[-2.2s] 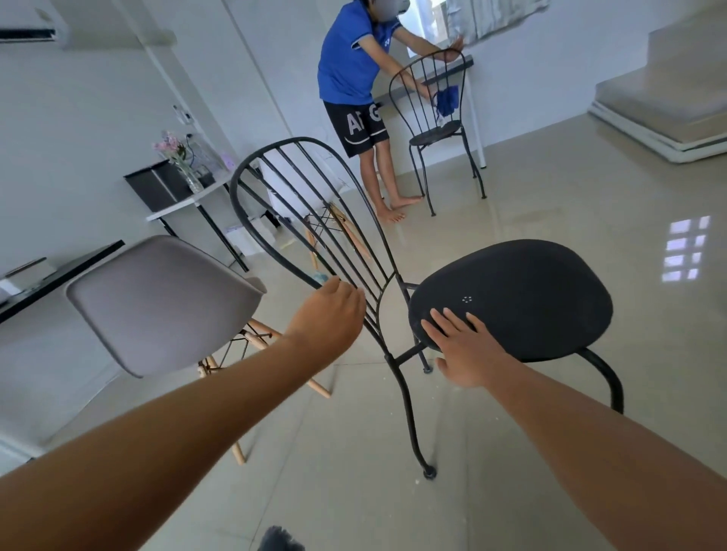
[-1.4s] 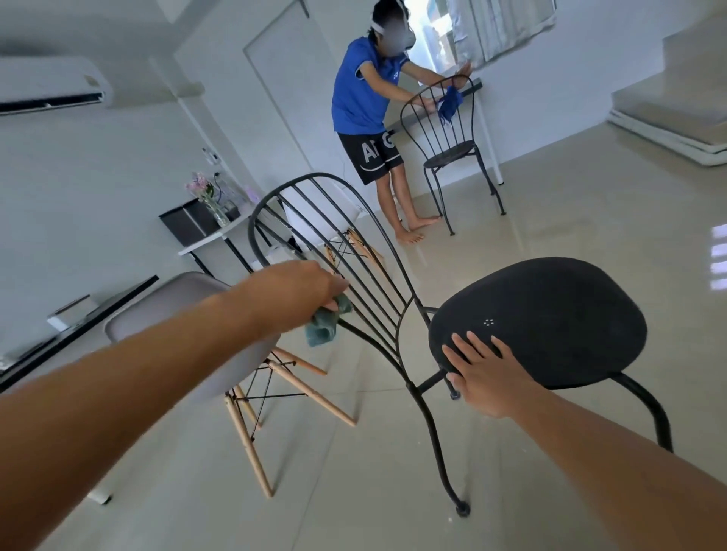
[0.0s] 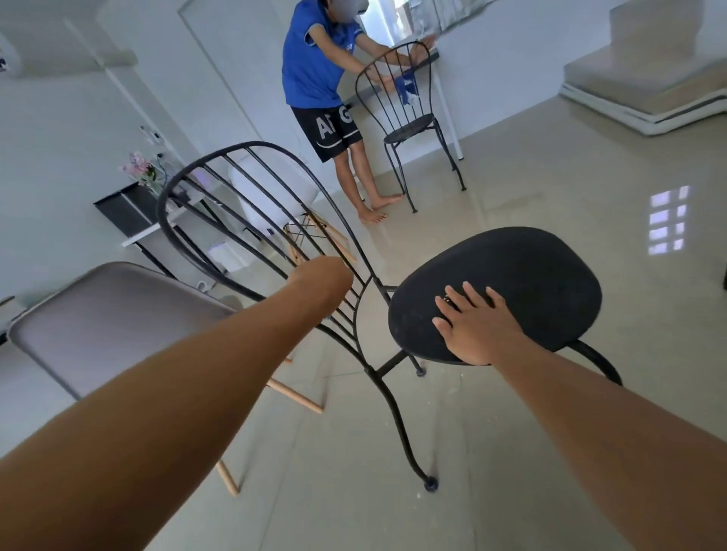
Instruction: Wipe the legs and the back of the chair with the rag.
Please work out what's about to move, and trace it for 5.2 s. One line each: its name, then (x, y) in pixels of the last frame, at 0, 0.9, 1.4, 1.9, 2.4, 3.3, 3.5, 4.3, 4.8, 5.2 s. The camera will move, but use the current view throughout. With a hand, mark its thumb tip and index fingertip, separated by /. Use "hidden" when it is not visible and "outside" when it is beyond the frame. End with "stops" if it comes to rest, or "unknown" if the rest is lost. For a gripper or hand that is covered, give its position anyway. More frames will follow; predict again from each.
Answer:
teal rag: hidden (266, 274) (222, 193) (243, 225) (310, 292) (311, 294) (266, 237) (307, 265) (330, 291) (356, 310)
left hand: (328, 290)/(327, 287) (274, 267)/(273, 249) (230, 179)/(245, 167) (236, 228)/(256, 213) (313, 287)/(317, 278) (312, 295)/(318, 281) (274, 236)/(283, 222) (302, 263)/(312, 254) (356, 298)/(357, 290) (359, 309)/(361, 295)

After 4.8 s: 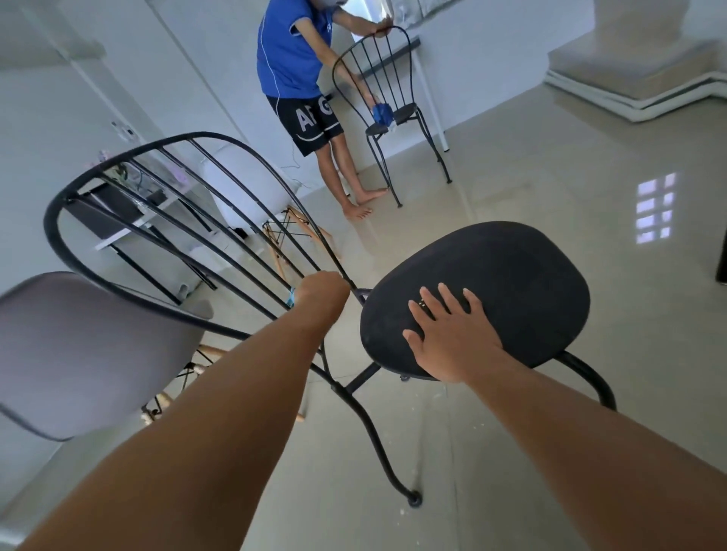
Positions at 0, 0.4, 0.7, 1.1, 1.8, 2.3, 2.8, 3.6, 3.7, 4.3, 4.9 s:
teal rag: (293, 298) (322, 318) (321, 318) (330, 312) (323, 328) (323, 333) (297, 284) (268, 237) (280, 252) (273, 222) (265, 189)
left hand: (322, 305)/(324, 295) (325, 317)/(328, 301) (322, 312)/(326, 299) (326, 302)/(330, 290) (312, 329)/(313, 314) (323, 334)/(321, 321) (299, 275)/(310, 266) (258, 223)/(270, 212) (275, 237)/(284, 226) (328, 299)/(337, 285) (255, 188)/(255, 170)

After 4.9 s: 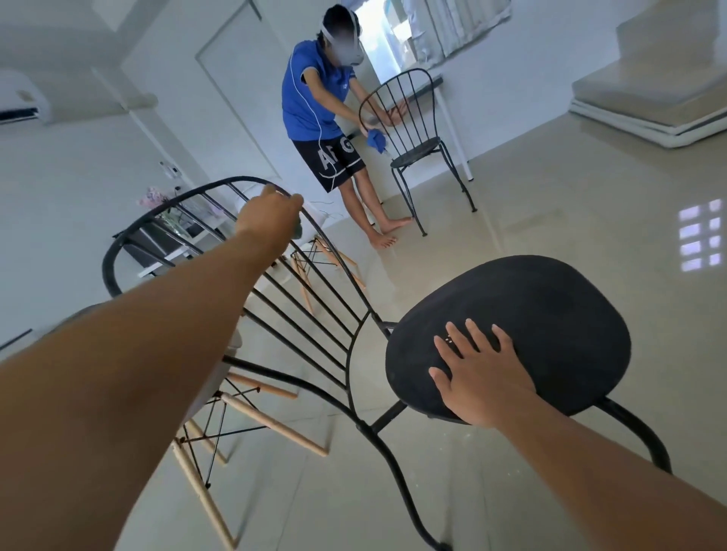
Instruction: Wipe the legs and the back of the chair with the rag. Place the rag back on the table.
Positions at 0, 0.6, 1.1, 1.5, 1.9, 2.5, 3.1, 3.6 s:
teal rag: (295, 228) (399, 316) (442, 324) (454, 335) (455, 345) (480, 274) (659, 14) hidden
left hand: (286, 227)/(287, 211) (405, 306)/(388, 308) (417, 319)/(440, 325) (443, 332)/(450, 337) (431, 322)/(442, 340) (462, 262)/(453, 249) (604, 13)/(595, 24) outside
right hand: (432, 364)/(435, 330) (436, 363)/(438, 334) (453, 310)/(459, 314) (450, 311)/(456, 315) (462, 302)/(462, 308) (505, 269)/(511, 265) outside unknown

